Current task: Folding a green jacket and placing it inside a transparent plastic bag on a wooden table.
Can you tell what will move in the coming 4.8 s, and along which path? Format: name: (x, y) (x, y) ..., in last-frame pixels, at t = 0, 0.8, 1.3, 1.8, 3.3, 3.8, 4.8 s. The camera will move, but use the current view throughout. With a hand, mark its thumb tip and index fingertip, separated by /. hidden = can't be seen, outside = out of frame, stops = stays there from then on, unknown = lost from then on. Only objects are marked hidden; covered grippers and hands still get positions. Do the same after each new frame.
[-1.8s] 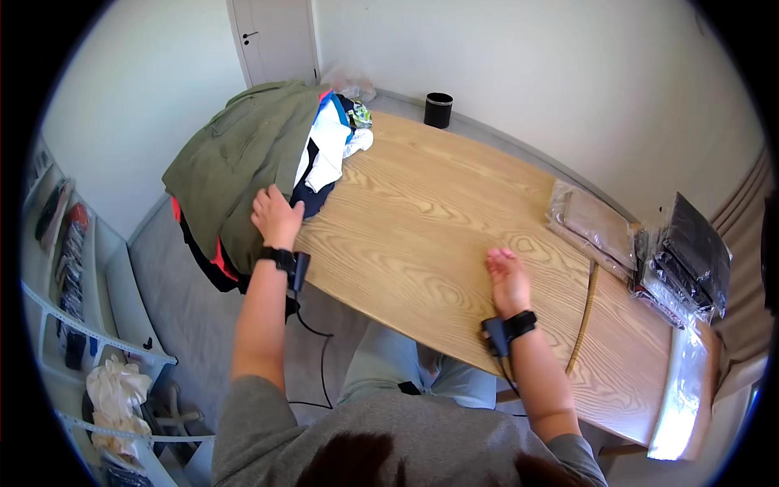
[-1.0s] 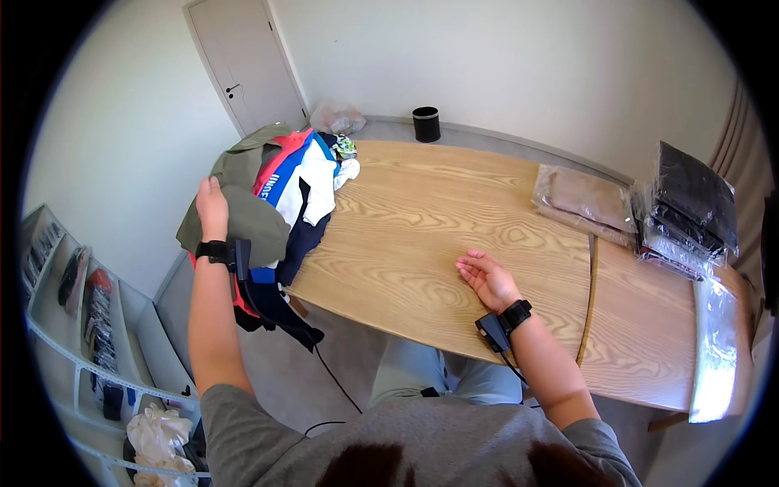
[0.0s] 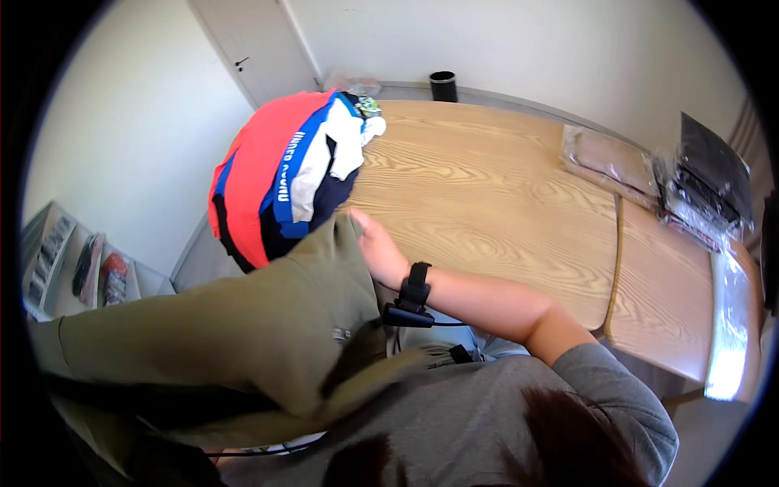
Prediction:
olive green jacket: (231, 347) (462, 170) (560, 222) (549, 218) (523, 212) (525, 210) (514, 219)
right hand: (337, 235)/(329, 226) (599, 190)/(602, 187) (641, 261)/(651, 262) (615, 237)/(612, 224) (610, 196)/(626, 173) (635, 185)/(634, 188) (646, 204)/(645, 203)

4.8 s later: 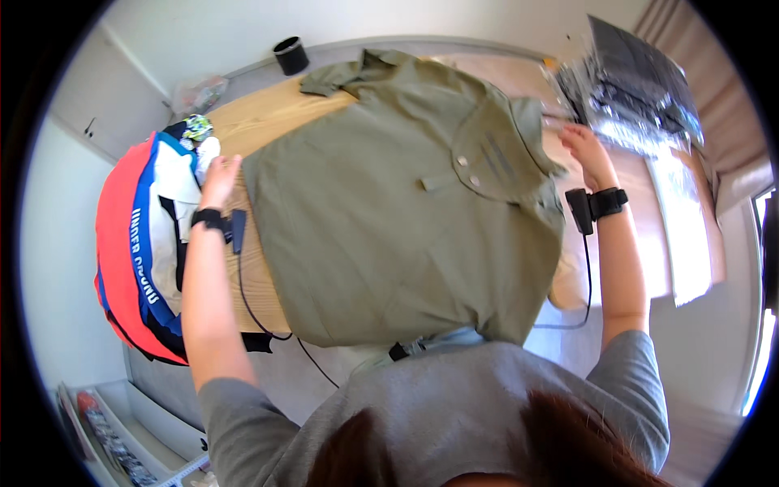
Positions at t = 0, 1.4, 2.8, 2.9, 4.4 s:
olive green jacket: (402, 207) (423, 221) (412, 234) (409, 230) (416, 198)
left hand: (238, 157)/(227, 159) (294, 333)/(301, 318) (238, 327)/(251, 314) (235, 318)/(250, 305) (302, 288)/(283, 257)
right hand: (563, 131)/(561, 128) (497, 323)/(479, 317) (586, 222)/(569, 224) (573, 201)/(555, 207) (553, 179)/(563, 178)

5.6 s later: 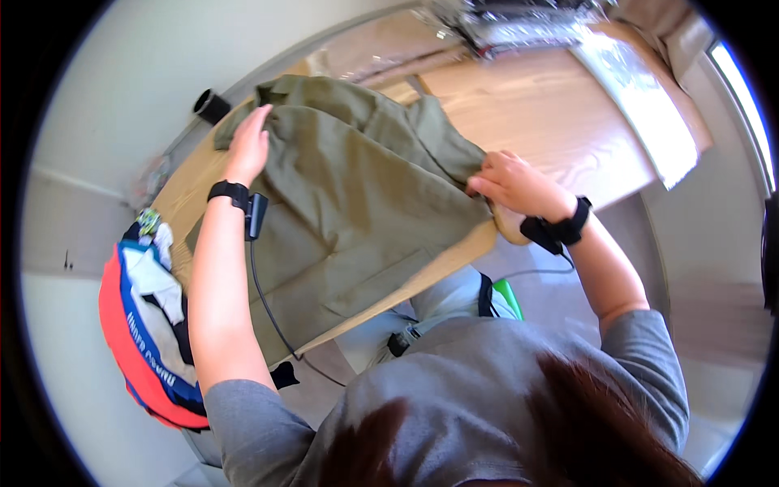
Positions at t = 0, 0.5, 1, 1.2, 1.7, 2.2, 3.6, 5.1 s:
olive green jacket: (341, 207) (344, 202) (334, 213) (334, 221) (319, 235) (305, 244) (320, 237) (302, 240)
left hand: (263, 132)/(268, 106) (250, 129)/(243, 119) (197, 159)/(185, 156) (178, 267)/(174, 258) (222, 338)/(219, 330) (247, 348)/(251, 340) (288, 338)/(261, 310) (195, 263)/(191, 254)
right hand: (475, 183)/(478, 188) (477, 188)/(487, 186) (480, 203)/(487, 199) (488, 202)/(490, 199) (492, 200)/(495, 195) (495, 195)/(496, 190) (414, 232)/(399, 194) (297, 54)/(303, 58)

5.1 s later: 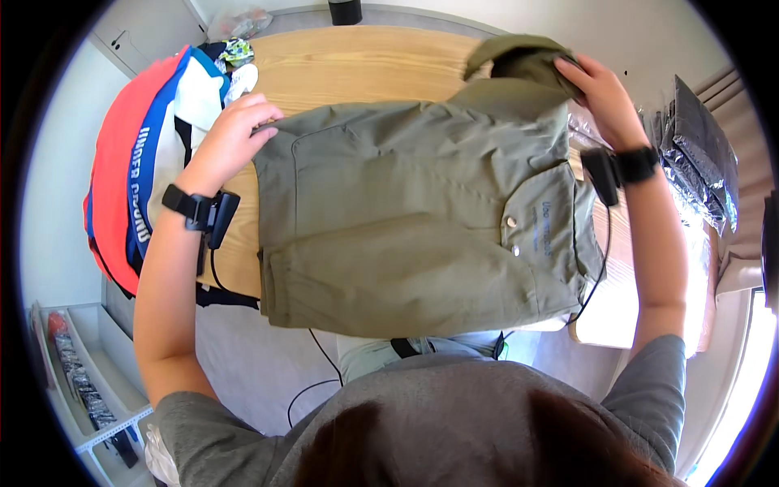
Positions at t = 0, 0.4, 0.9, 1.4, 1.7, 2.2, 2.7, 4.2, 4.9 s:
olive green jacket: (426, 213) (426, 247) (426, 249) (444, 242) (464, 253) (476, 247) (451, 245) (428, 240) (419, 238)
left hand: (271, 137)/(276, 125) (272, 228)/(293, 222) (275, 245)/(292, 236) (349, 213)/(371, 180) (454, 224)/(497, 184) (443, 266)/(482, 249) (410, 323)/(424, 289) (267, 202)/(265, 191) (268, 210)/(250, 212)
right hand: (556, 65)/(548, 68) (551, 214)/(548, 206) (557, 213)/(555, 213) (549, 184)/(540, 172) (523, 257)/(505, 231) (558, 182)/(544, 163) (554, 179)/(541, 161) (550, 158)/(548, 162) (440, 280)/(444, 229)

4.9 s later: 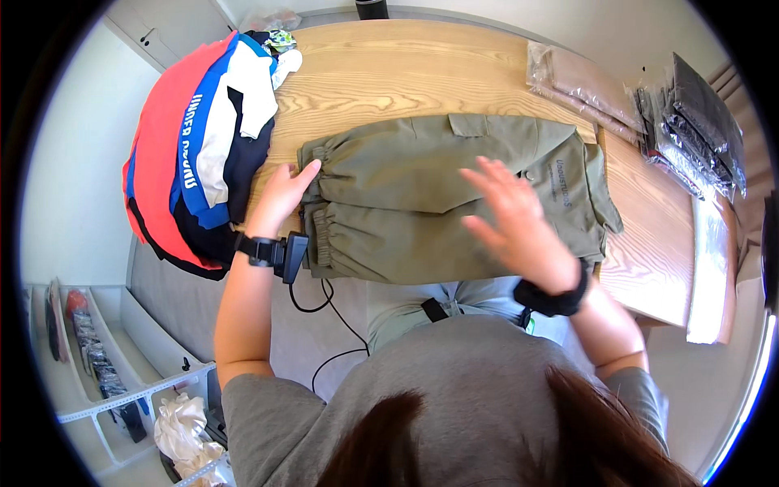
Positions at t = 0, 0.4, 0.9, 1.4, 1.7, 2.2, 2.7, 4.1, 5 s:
olive green jacket: (450, 197) (455, 196) (453, 187) (450, 188) (450, 200) (494, 191) (498, 181) (501, 184) (443, 185)
left hand: (314, 163)/(295, 170) (330, 172)/(327, 172) (307, 178)/(328, 185) (321, 190)/(328, 183) (319, 179)/(321, 166) (453, 175)/(452, 170) (422, 223)/(421, 189) (413, 213)/(419, 192) (309, 215)/(294, 193)
right hand: (470, 215)/(473, 168) (425, 236)/(431, 193) (380, 210)/(383, 163) (383, 222)/(389, 176) (390, 249)/(393, 204) (502, 164)/(464, 176) (486, 191)/(474, 176) (496, 212)/(466, 175) (541, 174)/(547, 148)

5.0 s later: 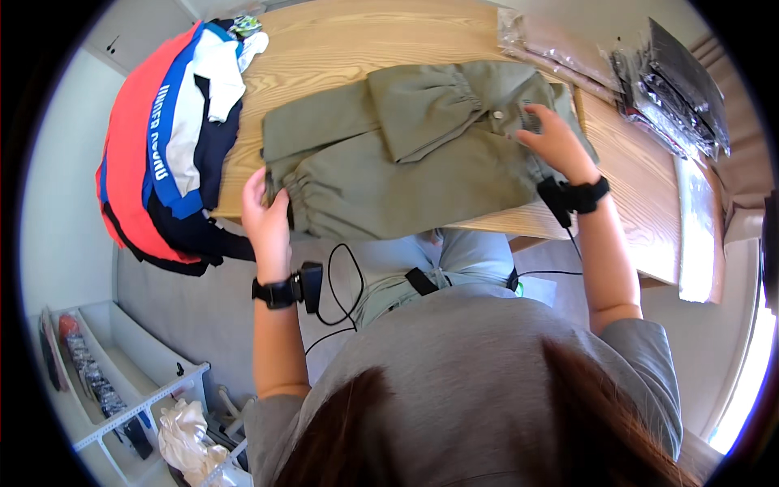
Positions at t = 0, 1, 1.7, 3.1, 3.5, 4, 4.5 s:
olive green jacket: (420, 146) (423, 141) (438, 138) (437, 139) (433, 137) (429, 138) (436, 142)
left hand: (284, 190)/(266, 169) (300, 157)/(290, 150) (293, 120)/(286, 112) (300, 191)/(304, 149) (291, 145)/(282, 164) (291, 138)/(285, 147) (275, 133)/(278, 142)
right hand: (520, 131)/(525, 106) (496, 131)/(497, 118) (491, 196)/(473, 156) (406, 172)/(392, 128) (404, 166)/(400, 127) unknown

